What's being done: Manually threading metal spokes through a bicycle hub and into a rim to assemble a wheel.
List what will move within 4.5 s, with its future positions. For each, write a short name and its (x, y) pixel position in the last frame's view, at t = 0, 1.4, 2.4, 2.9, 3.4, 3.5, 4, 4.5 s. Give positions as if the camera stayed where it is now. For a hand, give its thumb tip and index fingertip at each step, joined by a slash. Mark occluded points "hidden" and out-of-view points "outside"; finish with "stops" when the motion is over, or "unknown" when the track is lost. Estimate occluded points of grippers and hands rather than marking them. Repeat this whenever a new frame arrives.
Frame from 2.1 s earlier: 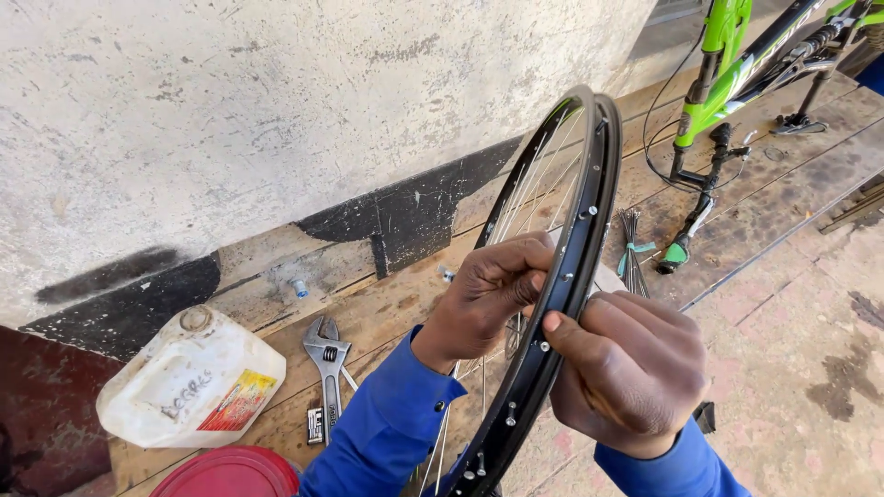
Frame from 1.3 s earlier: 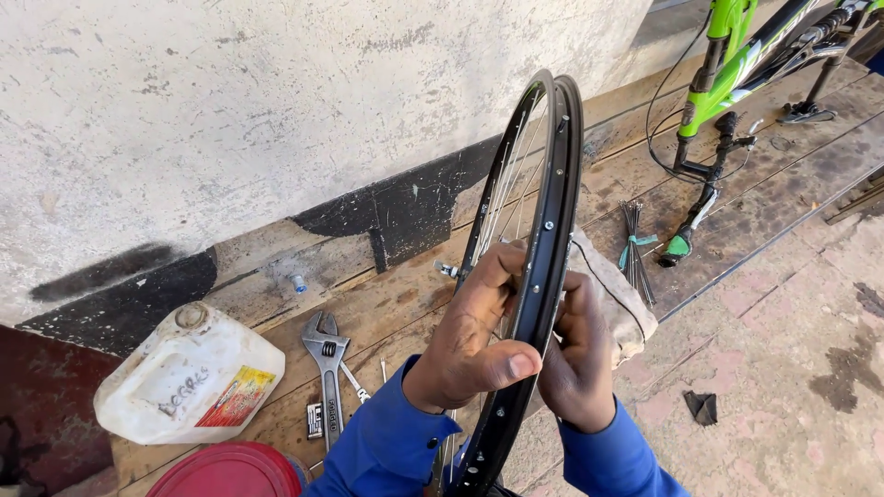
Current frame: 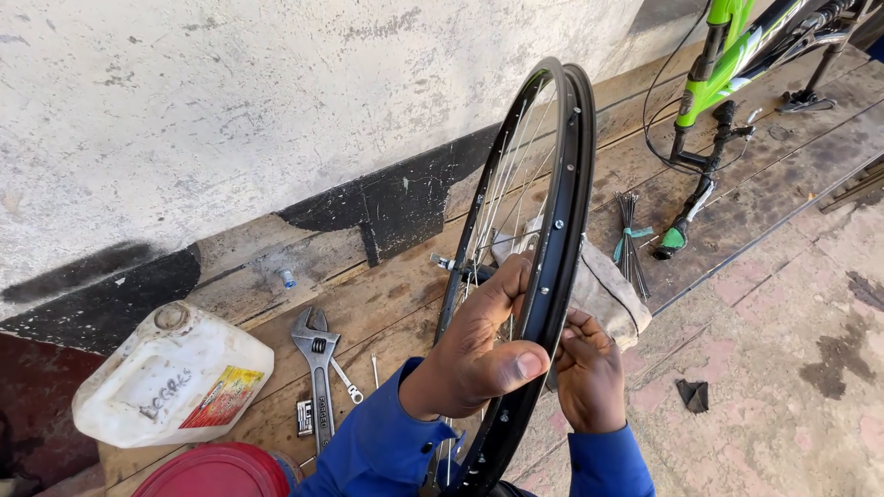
right hand: (565, 330)/(560, 311) (568, 273)/(570, 275) (568, 274)/(571, 266) (564, 273)/(568, 266) (567, 268)/(577, 263) (567, 272)/(570, 269) (580, 283)/(564, 279) (557, 286)/(571, 295)

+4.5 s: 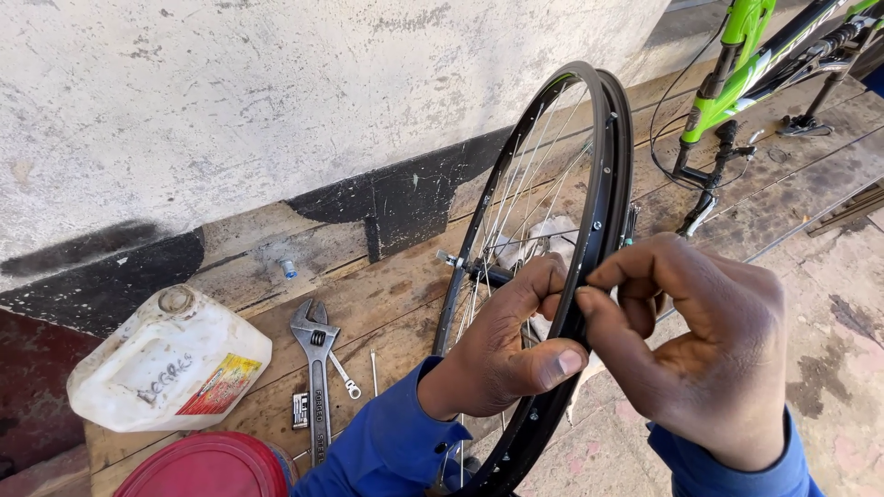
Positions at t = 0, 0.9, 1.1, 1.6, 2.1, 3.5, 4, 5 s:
black-rimmed spoked bicycle wheel: (532, 276) (530, 276) (532, 277) (532, 275) (531, 275) (508, 269) (506, 281) (531, 312)
left hand: (579, 347)/(546, 321) (575, 352)/(548, 327) (576, 353)/(561, 328) (577, 347)/(546, 321) (578, 349)/(552, 321) (381, 267)/(389, 255) (522, 341)/(536, 340) (524, 346)/(544, 350)
right hand: (587, 288)/(601, 298) (612, 297)/(602, 288) (601, 303)/(611, 306) (591, 287)/(599, 293) (593, 294)/(595, 274) (491, 345)/(518, 324) (516, 332)/(525, 338) (555, 392)/(551, 340)

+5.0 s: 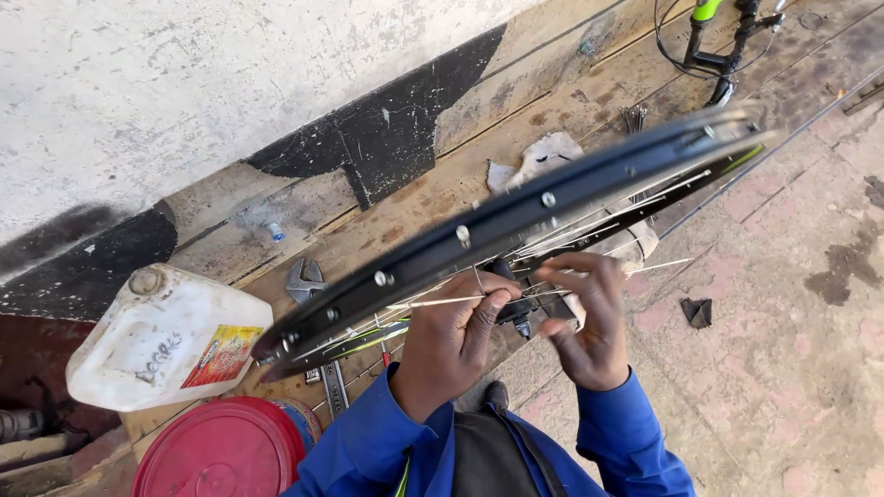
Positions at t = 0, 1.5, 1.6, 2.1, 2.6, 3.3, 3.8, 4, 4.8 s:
black-rimmed spoked bicycle wheel: (508, 248) (536, 270) (537, 276) (529, 268) (520, 255) (508, 241) (500, 214) (502, 209) (513, 210)
left hand: (500, 288)/(524, 288) (544, 321)/(550, 317) (544, 321)/(549, 316) (537, 304)/(536, 302) (536, 291)/(536, 293) (530, 272)/(532, 271) (505, 250)/(513, 257) (509, 247)/(517, 252) (531, 245)/(535, 249)
right hand: (541, 331)/(538, 275) (561, 308)/(539, 305) (561, 322)/(623, 333) (558, 301)/(544, 289) (546, 276)/(554, 281) (554, 233)/(551, 233) (546, 228)/(549, 228) (541, 218)/(544, 220) (517, 230)/(522, 232)

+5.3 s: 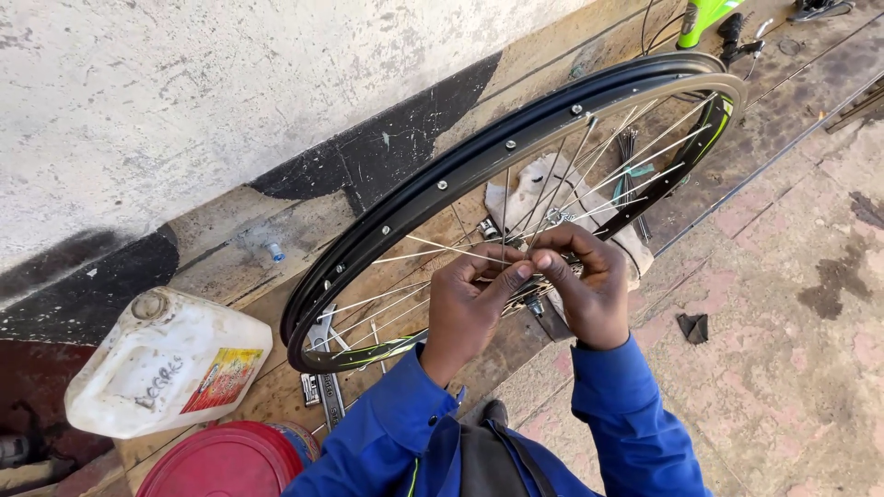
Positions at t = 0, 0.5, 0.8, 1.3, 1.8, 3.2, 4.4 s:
black-rimmed spoked bicycle wheel: (511, 228) (506, 231) (511, 226) (501, 222) (503, 210) (504, 218) (504, 190)
left hand: (530, 262)/(526, 254) (532, 273)/(524, 253) (488, 280)/(509, 234) (496, 257)/(510, 237) (471, 241)/(500, 253) (370, 238)/(423, 277) (459, 284)/(467, 258)
right hand: (535, 250)/(529, 252) (524, 235)/(521, 250) (541, 232)/(530, 239) (544, 228)/(531, 240) (545, 214)/(532, 227) (545, 203)/(533, 220) (535, 220)/(527, 237)

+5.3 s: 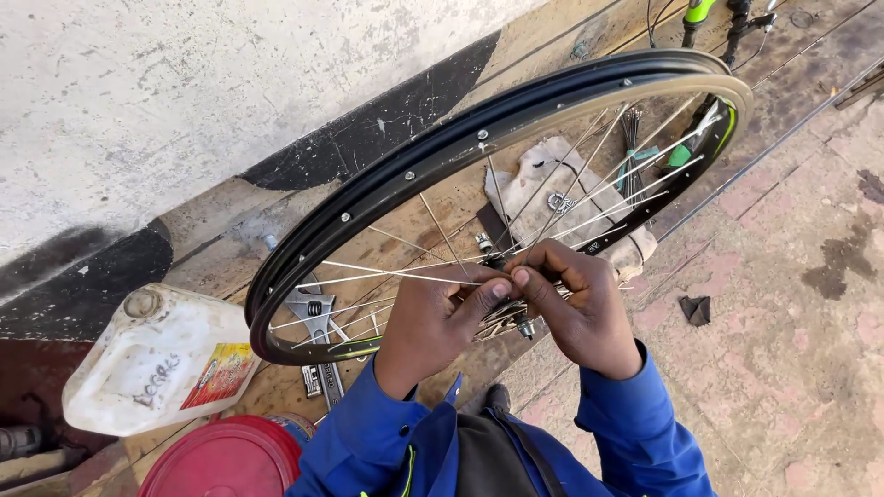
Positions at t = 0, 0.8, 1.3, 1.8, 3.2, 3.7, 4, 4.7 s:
black-rimmed spoked bicycle wheel: (500, 224) (486, 232) (478, 237) (475, 235) (461, 236) (467, 243) (464, 242) (470, 228)
left hand: (507, 277)/(514, 277) (498, 293)/(495, 301) (484, 294)/(481, 306) (483, 291)/(483, 310) (485, 288)/(481, 298) (497, 296)/(483, 306) (490, 288)/(463, 317) (493, 264)/(474, 286)
right hand: (516, 270)/(506, 280) (555, 285)/(538, 280) (524, 298)/(506, 300) (508, 301)/(498, 306) (595, 220)/(584, 201) (491, 261)/(485, 269) (491, 252)/(491, 255) (549, 296)/(547, 288)

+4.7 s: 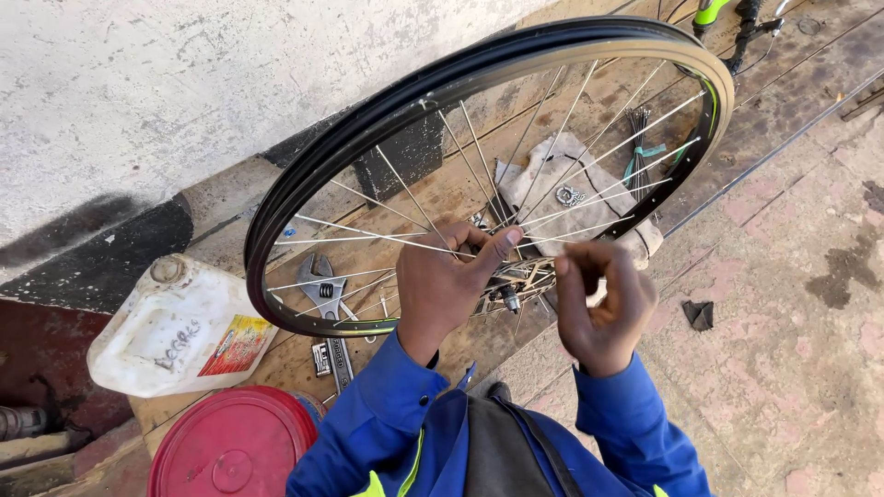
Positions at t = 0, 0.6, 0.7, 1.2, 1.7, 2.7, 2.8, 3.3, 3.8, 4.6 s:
black-rimmed spoked bicycle wheel: (492, 193) (495, 190) (496, 192) (502, 197) (514, 200) (528, 209) (524, 213) (523, 201) (529, 167) (530, 166)
left hand: (514, 226)/(493, 252) (518, 220)/(495, 248) (519, 222)/(497, 250) (528, 230)/(506, 258) (543, 233)/(517, 263) (549, 262)/(524, 273) (550, 300)/(483, 325) (495, 148)/(472, 127) (561, 223)/(508, 174) (566, 274)/(533, 292)
right hand: (565, 261)/(563, 254) (532, 308)/(532, 274) (533, 308)/(532, 271) (534, 314)/(533, 275) (543, 315)/(536, 284) (569, 223)/(564, 227) (565, 227)/(564, 237) (546, 213)/(562, 225) (532, 206)/(524, 196) (533, 213)/(526, 206)

